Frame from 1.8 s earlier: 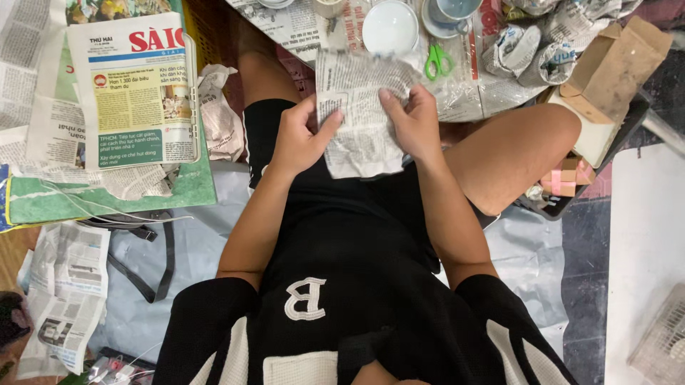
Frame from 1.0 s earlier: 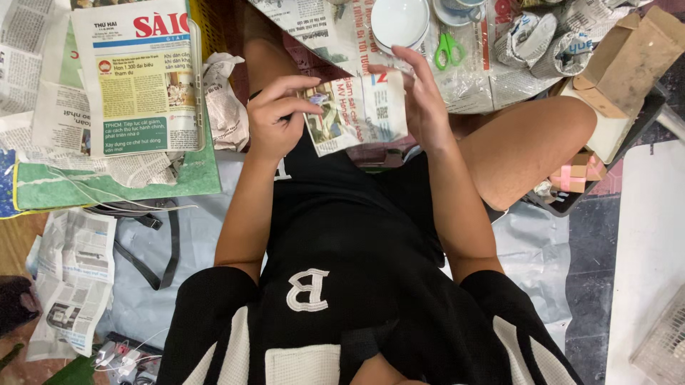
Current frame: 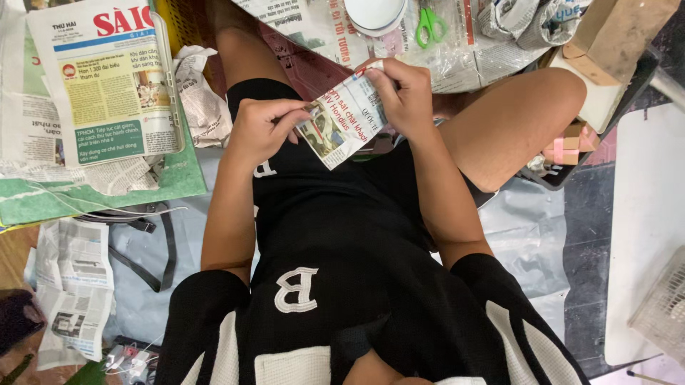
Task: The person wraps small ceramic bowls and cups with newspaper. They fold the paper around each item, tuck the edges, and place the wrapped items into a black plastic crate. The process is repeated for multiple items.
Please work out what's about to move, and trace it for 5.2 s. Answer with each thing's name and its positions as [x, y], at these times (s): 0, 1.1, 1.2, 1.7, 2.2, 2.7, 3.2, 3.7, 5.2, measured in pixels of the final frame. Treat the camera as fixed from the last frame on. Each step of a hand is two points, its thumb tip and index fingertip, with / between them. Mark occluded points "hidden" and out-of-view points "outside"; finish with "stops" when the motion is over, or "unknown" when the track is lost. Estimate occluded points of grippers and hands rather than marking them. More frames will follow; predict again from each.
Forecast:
small newspaper piece with red lettering: [342, 120] [354, 127] [360, 123] [360, 127] [359, 80] [319, 104] [319, 118] [309, 113] hidden
left hand: [306, 112]/[309, 106] [351, 104]/[328, 113] [345, 109]/[322, 119] [325, 109]/[321, 91] [328, 81]/[326, 67] [276, 92]/[290, 92] [290, 102]/[291, 90] [286, 93]/[283, 80] outside
right hand: [368, 71]/[369, 77] [372, 75]/[366, 75] [381, 69]/[373, 68] [372, 79]/[365, 75] [374, 74]/[372, 61] [347, 104]/[334, 94] [338, 90]/[337, 81] [326, 81]/[326, 68] [235, 104]/[210, 77]

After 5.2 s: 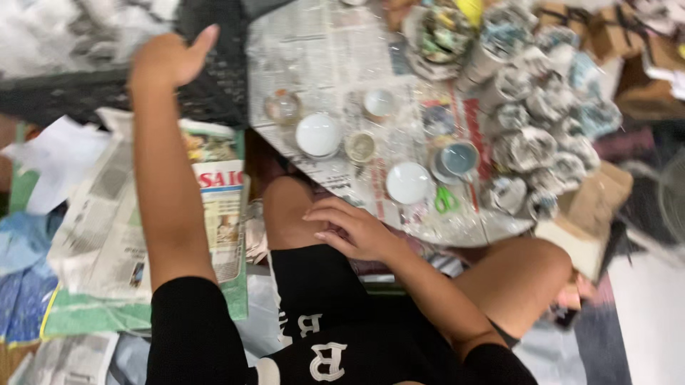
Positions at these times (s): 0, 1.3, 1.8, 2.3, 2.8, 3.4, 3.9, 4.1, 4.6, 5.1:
crumpled newspaper wrapper with blue lettering: hidden [566, 171] [438, 189] [427, 197] [417, 184] [408, 198] [412, 194] [433, 205] [431, 186] [443, 183]
left hand: [211, 33]/[175, 58] [438, 185]/[449, 168] [432, 208]/[441, 166] [420, 202]/[421, 175] [406, 191]/[400, 159] [384, 174]/[415, 179] [391, 184]/[409, 177] [427, 208]/[428, 175] [399, 173]/[421, 173] [401, 180]/[420, 173]
right hand: [320, 235]/[309, 216] [550, 168]/[562, 158] [433, 218]/[442, 200] [437, 219]/[444, 206] [433, 232]/[454, 228] [432, 217]/[440, 204] [427, 202]/[435, 183] [443, 207]/[448, 190] [465, 182]/[472, 179] [475, 189]/[477, 183]

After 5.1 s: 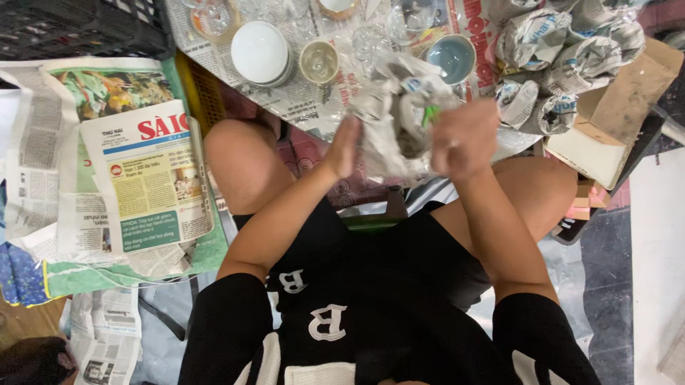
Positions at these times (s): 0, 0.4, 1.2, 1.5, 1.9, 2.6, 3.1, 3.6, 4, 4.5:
crumpled newspaper wrapper with blue lettering: [398, 118] [376, 92] [328, 56] [291, 46] [235, 33] [227, 26] [286, 21] [421, 123] [454, 115] [462, 104]
white bowl with red band: hidden hidden [389, 95] [374, 95] [389, 68] outside outside stops
left hand: [352, 118]/[379, 101] [332, 103]/[374, 96] [286, 88]/[320, 67] [258, 91]/[285, 58] [217, 90]/[238, 51] [207, 83]/[225, 49] [286, 76]/[300, 72] [351, 130]/[354, 54] [383, 141]/[377, 131] [398, 113]/[386, 96]
right hand: [432, 124]/[429, 120] [389, 155]/[381, 125] [434, 66]/[391, 58] [412, 102]/[400, 95] [429, 67]/[397, 66] [355, 7]/[358, 1] [395, 30]/outside [466, 105]/[464, 98] [515, 86]/[506, 87] [527, 88]/[522, 84]

